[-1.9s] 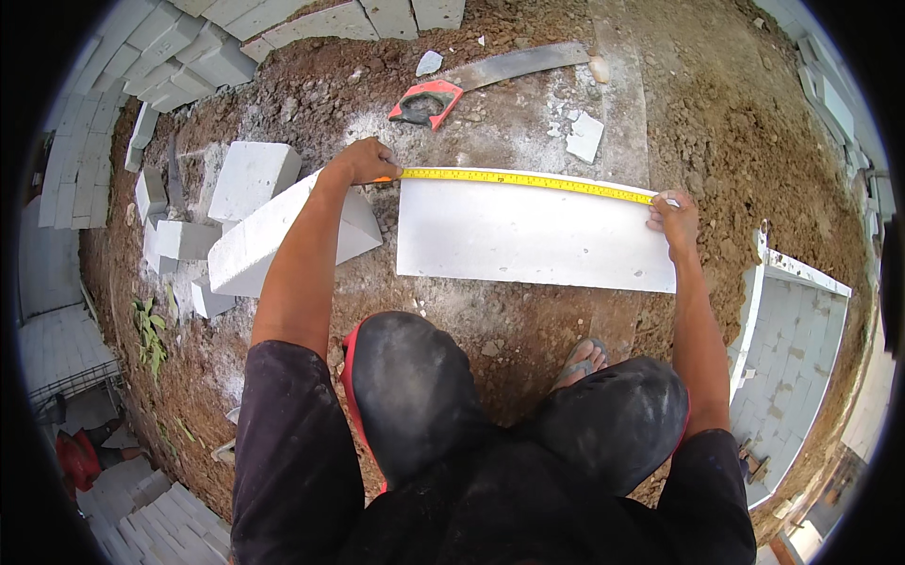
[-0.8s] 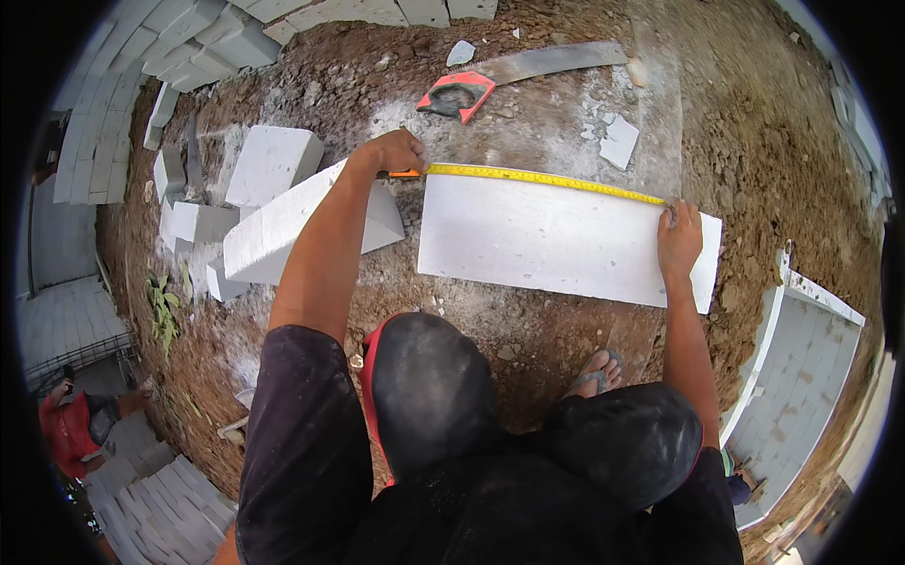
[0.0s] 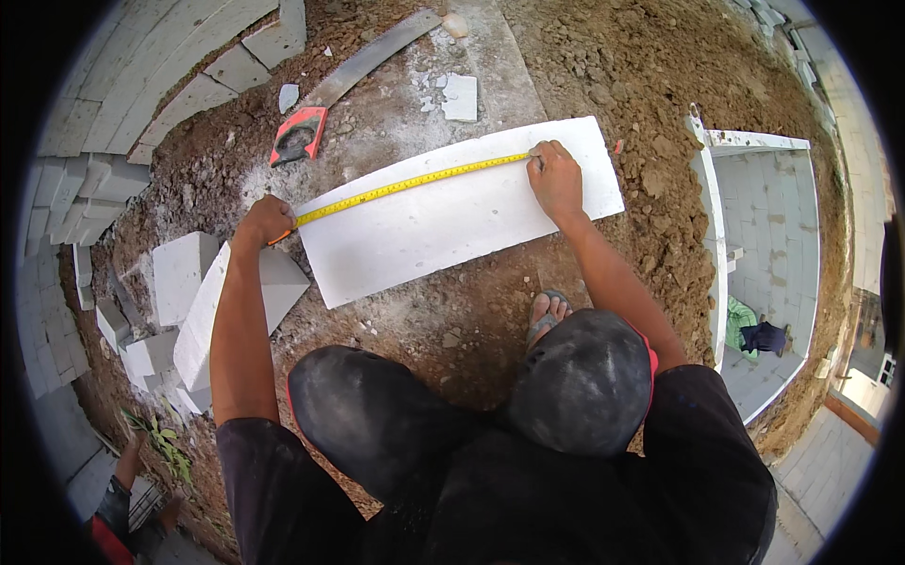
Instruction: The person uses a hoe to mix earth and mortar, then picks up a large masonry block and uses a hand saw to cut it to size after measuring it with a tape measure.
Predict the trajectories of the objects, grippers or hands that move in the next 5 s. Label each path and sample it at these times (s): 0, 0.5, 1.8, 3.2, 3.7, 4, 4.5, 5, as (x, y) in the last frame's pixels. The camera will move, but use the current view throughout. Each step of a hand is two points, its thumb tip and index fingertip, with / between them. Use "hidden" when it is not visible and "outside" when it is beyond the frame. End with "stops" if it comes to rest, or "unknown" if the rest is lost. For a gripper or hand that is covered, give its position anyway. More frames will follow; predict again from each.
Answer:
yellow tape measure: (403, 185) (429, 236) (225, 182) stops
hand saw with red handle: (342, 82) (342, 82) (342, 82) (697, 306) (720, 285) (691, 305) (672, 262) (609, 223)
large white masonry block: (460, 208) (460, 208) (460, 208) (465, 192) (481, 251) (473, 235) (457, 193) (452, 171)
left hand: (290, 225)/(283, 226) (306, 269)/(302, 264) (378, 194)/(342, 183) (464, 164)/(437, 172) (487, 290)/(459, 217) (463, 277)/(441, 206) (431, 230)/(440, 143) (476, 177)/(459, 98)
right hand: (536, 161)/(535, 155) (559, 211)/(559, 203) (329, 132)/(345, 139) (701, 413)/(712, 378) (723, 386)/(733, 350) (703, 416)/(726, 373) (670, 364)/(687, 320) (600, 324)/(613, 289)

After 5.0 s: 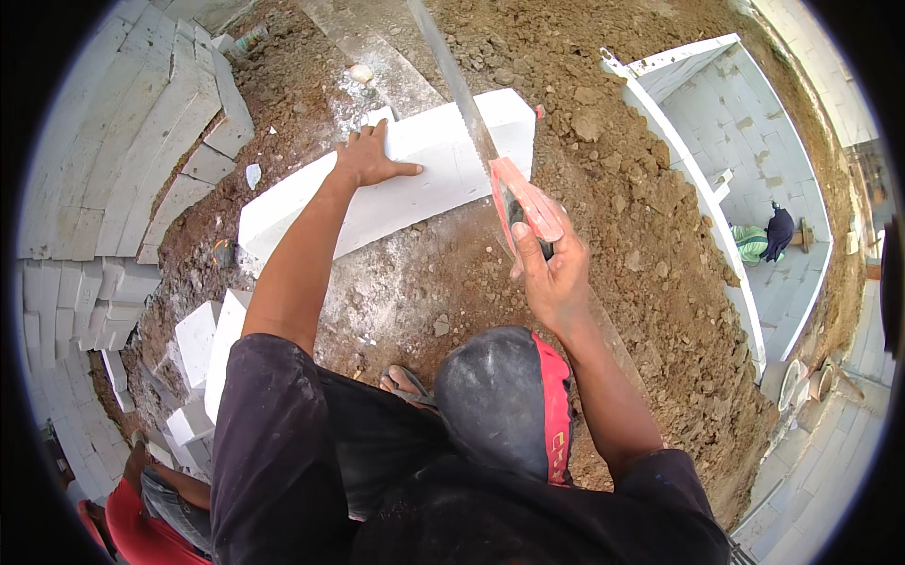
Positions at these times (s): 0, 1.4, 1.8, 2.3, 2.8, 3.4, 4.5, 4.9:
hand saw with red handle: (482, 141) (454, 122) (452, 120) (472, 185) (479, 233) (475, 212) (471, 216) (472, 219)
left hand: (412, 177)/(381, 125) (435, 178)/(394, 127) (436, 173)/(398, 123) (431, 172)/(395, 124) (420, 171)/(383, 126) (429, 182)/(389, 129) stops
right hand: (520, 226)/(523, 196) (480, 170)/(479, 150) (478, 169)/(485, 153) (507, 265)/(522, 237) (516, 325)/(531, 285) (510, 283)/(527, 247) (517, 288)/(525, 264) (519, 292)/(526, 268)

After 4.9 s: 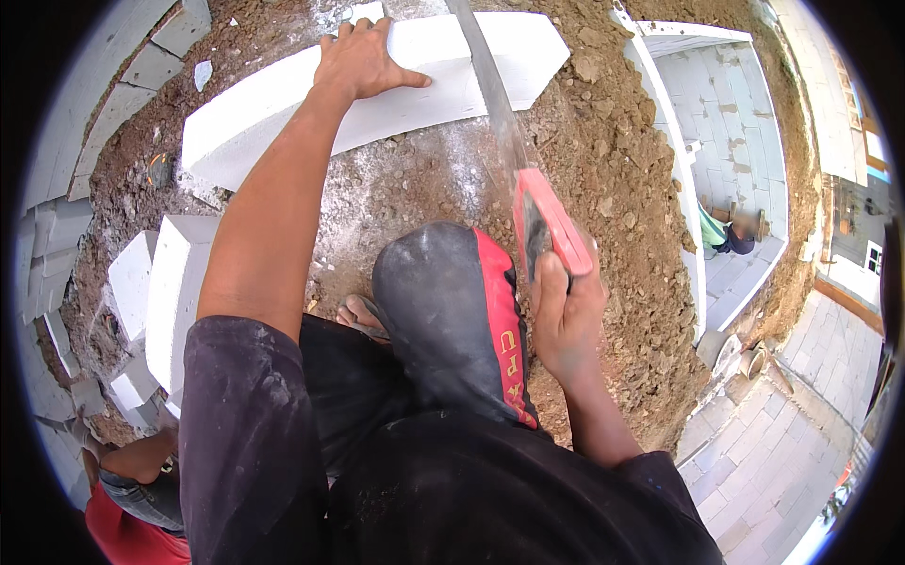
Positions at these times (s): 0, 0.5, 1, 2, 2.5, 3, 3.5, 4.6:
hand saw with red handle: (509, 141) (512, 156) (495, 59) (502, 168) (501, 70) (494, 81) (513, 176) (491, 121)
right hand: (547, 235)/(548, 207) (558, 228)/(552, 202) (526, 137)/(536, 122) (541, 249)/(552, 213) (538, 143)/(540, 132) (538, 137)/(536, 135) (551, 230)/(548, 212) (532, 180)/(537, 168)

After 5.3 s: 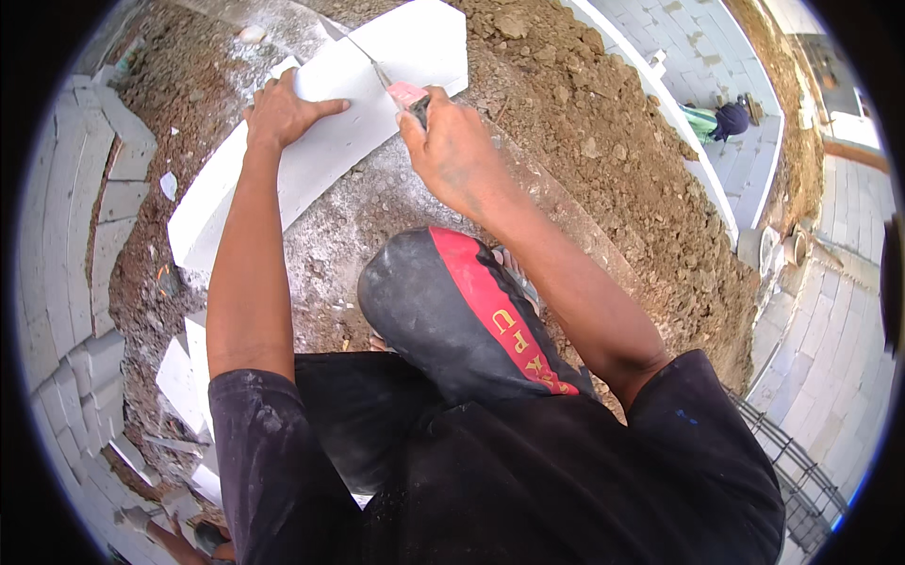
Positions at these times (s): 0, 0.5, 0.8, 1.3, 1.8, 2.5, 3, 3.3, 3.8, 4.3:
hand saw with red handle: (385, 81) (403, 132) (393, 79) (412, 136) (458, 190) (427, 160) (456, 188) (426, 154) (463, 200) (426, 154)
large white masonry block: (322, 127) (305, 133) (323, 129) (312, 144) (308, 139) stops
left hand: (345, 108)/(293, 72) (327, 127)/(269, 89) (343, 125)/(284, 82) (333, 123)/(277, 87) (332, 119)/(274, 81) (334, 112)/(281, 77) (331, 113)/(275, 77) (334, 116)/(280, 79) (327, 114)/(276, 78) (331, 108)/(271, 78)
right hand: (425, 135)/(444, 118) (434, 189)/(450, 166) (426, 146)/(444, 132) (457, 181)/(471, 162) (502, 226)/(502, 198) (480, 206)/(486, 177) (510, 235)/(507, 212) (475, 196)/(485, 172) (513, 250)/(508, 220) (487, 211)/(485, 194)

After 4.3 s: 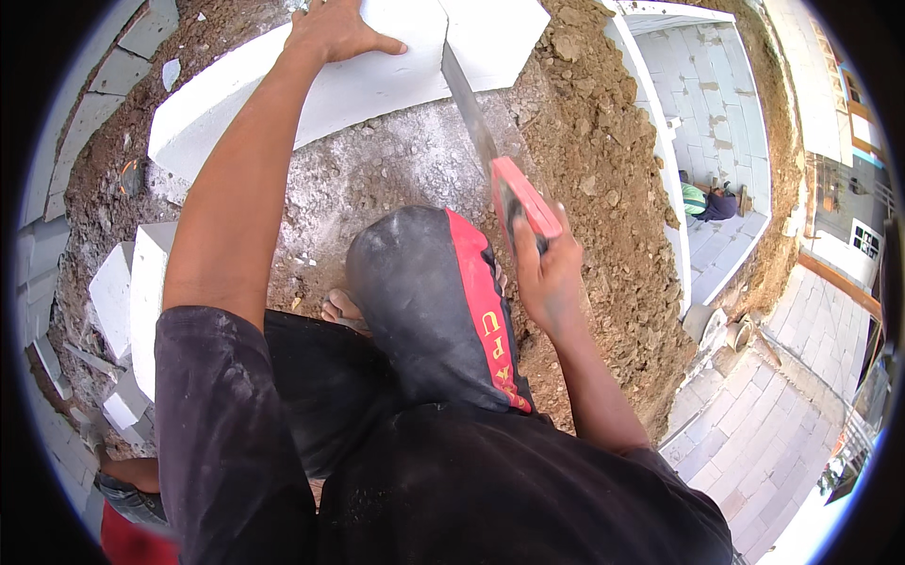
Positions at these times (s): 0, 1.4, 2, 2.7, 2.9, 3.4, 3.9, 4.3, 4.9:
hand saw with red handle: (481, 138) (460, 80) (484, 196) (456, 121) (505, 99) (529, 114) (540, 133) (538, 121) (565, 187)
large white masonry block: (351, 68) (366, 70) (360, 67) (385, 80) (431, 68) (455, 70) (440, 68) (436, 76) (433, 82)
left hand: (397, 54)/outside (398, 60)/(361, 4) (392, 67)/(352, 2) (401, 108)/(381, 34) (446, 95)/(424, 25) (543, 88)/(524, 14) (549, 77)/(511, 14) (551, 73)/(518, 20) (552, 72)/(525, 4)
right hand: (518, 216)/(517, 199) (477, 175)/(488, 160) (510, 287)/(515, 264) (470, 206)/(484, 179) (512, 176)/(523, 152) (553, 197)/(557, 177) (564, 221)/(570, 202) (554, 188)/(556, 175) (582, 237)/(584, 219)

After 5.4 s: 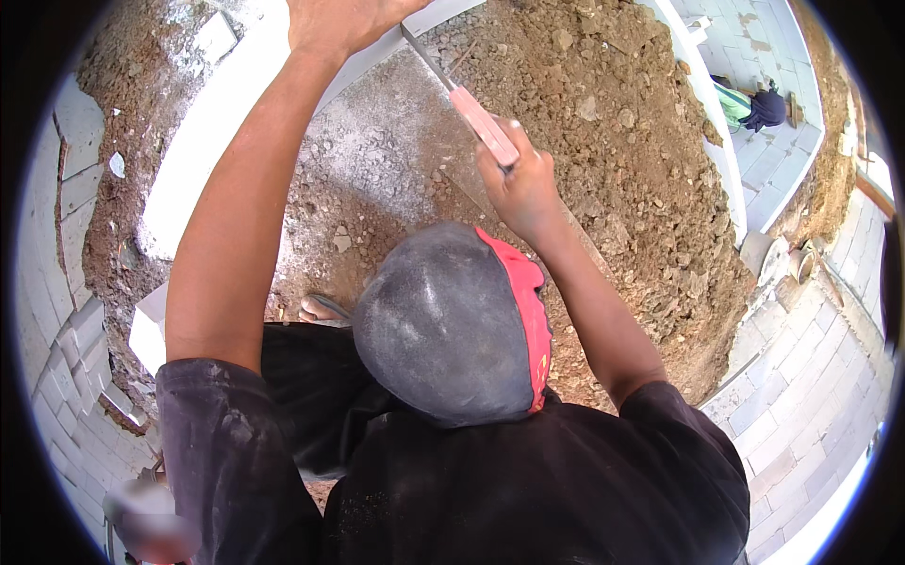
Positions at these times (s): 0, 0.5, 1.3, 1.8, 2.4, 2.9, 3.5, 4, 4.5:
hand saw with red handle: (443, 78) (427, 60) (423, 61) (450, 103) (446, 82) (424, 63) (433, 77) (437, 79) (504, 149)
large white masonry block: (276, 78) (273, 90) (280, 83) (274, 85) (285, 77) (281, 79) (280, 80) (305, 54) (245, 108)
left hand: outside outside outside (419, 3)/outside outside outside outside (416, 7)/outside outside
right hand: (490, 160)/(493, 134) (475, 135)/(480, 113) (477, 143)/(478, 122) (493, 169)/(498, 147) (493, 158)/(494, 140) (471, 142)/(472, 118) (472, 140)/(476, 119) (475, 152)/(484, 127) (541, 274)/(551, 244)

